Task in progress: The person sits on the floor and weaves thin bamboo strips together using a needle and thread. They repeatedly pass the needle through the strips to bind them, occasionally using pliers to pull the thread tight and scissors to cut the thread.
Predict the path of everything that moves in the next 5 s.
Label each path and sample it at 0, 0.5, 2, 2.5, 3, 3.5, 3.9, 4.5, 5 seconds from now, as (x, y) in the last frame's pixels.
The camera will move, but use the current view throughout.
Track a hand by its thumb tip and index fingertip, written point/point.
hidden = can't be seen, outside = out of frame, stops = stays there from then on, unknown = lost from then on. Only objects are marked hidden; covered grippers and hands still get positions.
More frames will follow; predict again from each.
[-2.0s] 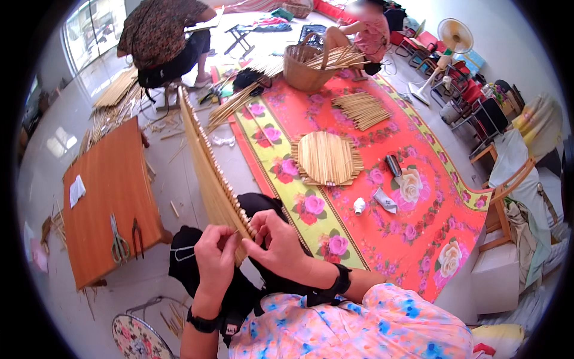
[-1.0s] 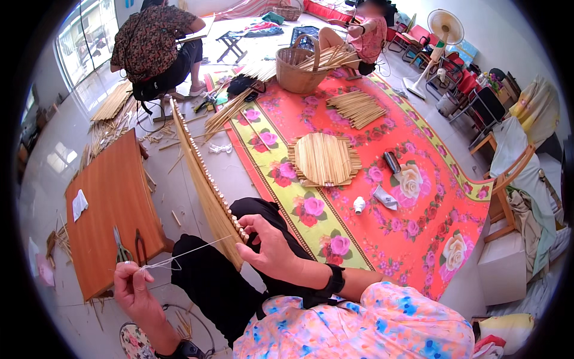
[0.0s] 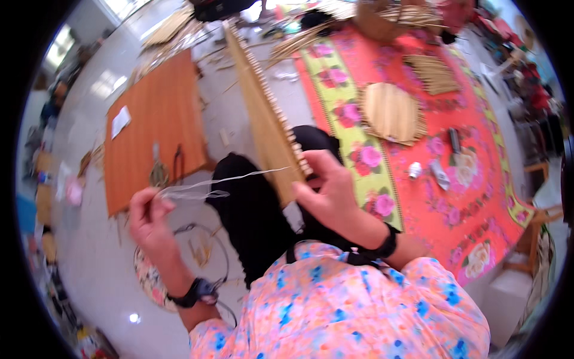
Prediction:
woven bamboo stick panel: (267, 121) (246, 131) (231, 125) (227, 125) (227, 125) (227, 123) (229, 118) stops
needle with white thread: (193, 187) (265, 178) (248, 179) (245, 181) (243, 180) (283, 144) (208, 199) (223, 201) (231, 195)
left hand: (154, 197)/(153, 191) (267, 181)/(267, 173) (230, 206)/(229, 202) (216, 231)/(214, 231) (186, 267)/(185, 263) (245, 196)/(241, 183) (170, 231)/(169, 235) (190, 213)/(181, 196) (231, 203)/(227, 199)
right hand: (294, 182)/(300, 159) (283, 205)/(283, 162) (274, 136)/(273, 147) (300, 116)/(300, 110) (351, 64)/(324, 73) (337, 81)/(305, 95) (279, 154)/(274, 153) (280, 154)/(274, 142) (285, 167)/(285, 156)

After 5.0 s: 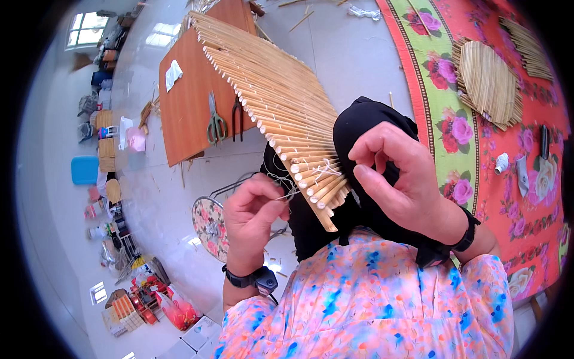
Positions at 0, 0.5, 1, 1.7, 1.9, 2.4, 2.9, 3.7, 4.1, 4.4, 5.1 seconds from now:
woven bamboo stick panel: (276, 103) (275, 102) (275, 101) (276, 98) (277, 100) (281, 96) (283, 97) (275, 96) (276, 125) (269, 141) (288, 154)
needle with white thread: (285, 193) (254, 191) (256, 203) (276, 181) (286, 175) (296, 190) (283, 177) (273, 190) (280, 265) (249, 294) (249, 314)
left hand: (285, 203)/(281, 198) (226, 203)/(231, 190) (199, 210)/(208, 212) (235, 191)/(233, 176) (307, 187)/(297, 164) (297, 216)/(299, 218) (278, 220)/(284, 218) (233, 228)/(247, 222) outside outside outside
right hand: (359, 173)/(361, 158) (321, 226)/(334, 188) (325, 211)/(332, 186) (325, 212)/(334, 183) (324, 213)/(336, 182) (321, 203)/(334, 181) (312, 201)/(326, 181) (322, 197)/(336, 174) (352, 180)/(360, 162) (361, 187)/(372, 177) (398, 193)/(415, 207)

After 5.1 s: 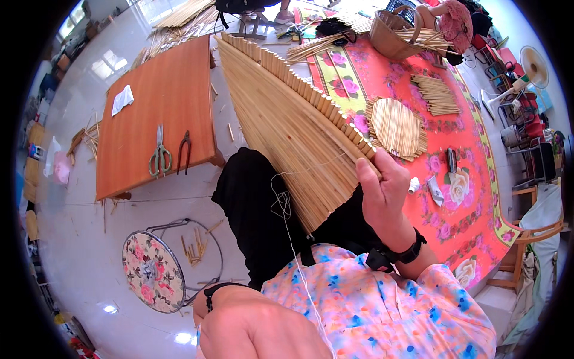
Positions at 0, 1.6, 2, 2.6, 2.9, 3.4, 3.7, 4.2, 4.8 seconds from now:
woven bamboo stick panel: (296, 130) (313, 147) (316, 145) (312, 144) (303, 140) stops
needle with white thread: (294, 251) hidden hidden hidden (330, 201) (340, 191) stops
right hand: (359, 162)/(370, 174) (355, 185)/(364, 178) (358, 182)/(362, 174) (353, 188)/(361, 175) stops

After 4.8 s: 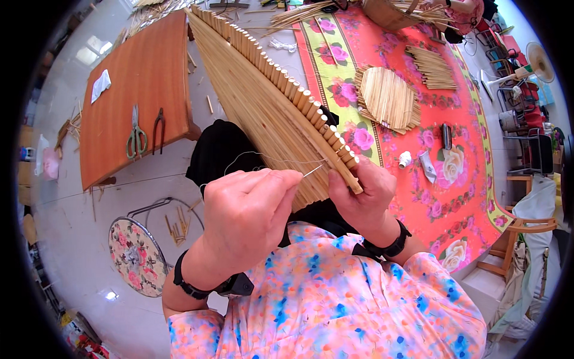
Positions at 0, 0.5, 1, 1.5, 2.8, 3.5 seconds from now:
woven bamboo stick panel: (269, 109) (270, 112) (265, 120) (256, 121) (274, 115) (274, 113)
needle with white thread: (308, 173) (307, 173) (296, 177) (278, 189) (305, 168) (316, 172)
left hand: (291, 187)/(293, 181) (291, 186)/(293, 180) (274, 190)/(285, 179) (259, 203)/(271, 192) (288, 186)/(291, 177) (296, 192)/(304, 177)
right hand: (329, 171)/(341, 159) (327, 171)/(336, 162) (310, 182)/(325, 161) (293, 202)/(311, 164) (333, 173)/(342, 159) (335, 173)/(343, 159)

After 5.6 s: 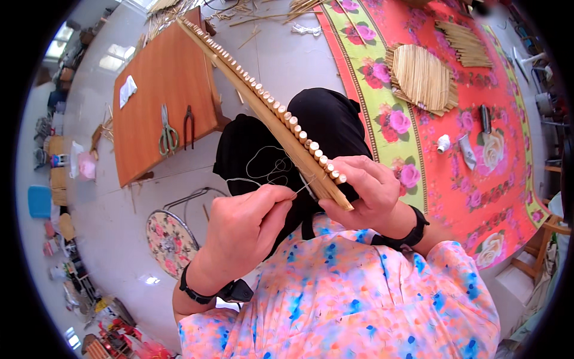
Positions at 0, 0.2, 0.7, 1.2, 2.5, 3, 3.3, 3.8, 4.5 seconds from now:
woven bamboo stick panel: (274, 121) (269, 109) (259, 99) (266, 100) (286, 109) (288, 110) (287, 110) (286, 109) (262, 124)
needle with white thread: (300, 188) (288, 195) (257, 199) (269, 192) (317, 171) (321, 171) (322, 171) (322, 170) (289, 189)
left hand: (283, 204)/(290, 196) (271, 212)/(278, 202) (247, 213)/(253, 203) (259, 209)/(266, 199) (296, 182)/(297, 176) (301, 182)/(300, 180) (302, 183)/(300, 179) (300, 183)/(299, 180) (272, 196)/(275, 192)
right hand: (319, 194)/(330, 161) (312, 203)/(318, 169) (297, 211)/(298, 168) (303, 201)/(308, 160) (357, 172)/(365, 154) (357, 172)/(365, 153) (355, 171)/(364, 152) (354, 172)/(363, 152) (320, 199)/(322, 165)

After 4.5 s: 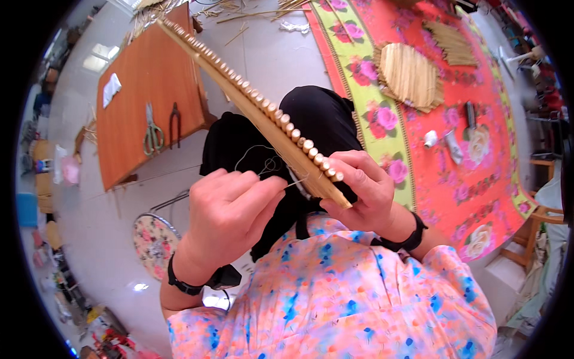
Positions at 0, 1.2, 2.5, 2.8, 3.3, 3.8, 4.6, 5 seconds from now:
woven bamboo stick panel: (262, 117) (240, 96) (267, 115) (266, 112) (244, 107) (241, 103) (226, 101) (230, 103)
needle with white thread: (291, 184) (250, 208) (300, 172) (298, 172) (258, 200) (239, 215) (237, 199) (237, 192)
left hand: (273, 193)/(277, 187) (234, 220)/(243, 199) (276, 184)/(284, 175) (272, 185)/(283, 175) (242, 211)/(252, 195) (233, 220)/(238, 205) (229, 221)/(232, 212) (243, 211)/(243, 205)
right hand: (321, 194)/(326, 158) (301, 213)/(300, 176) (318, 186)/(328, 159) (313, 192)/(328, 159) (296, 212)/(298, 177) (295, 219)/(293, 181) (276, 226)/(272, 192) (285, 215)/(287, 183)

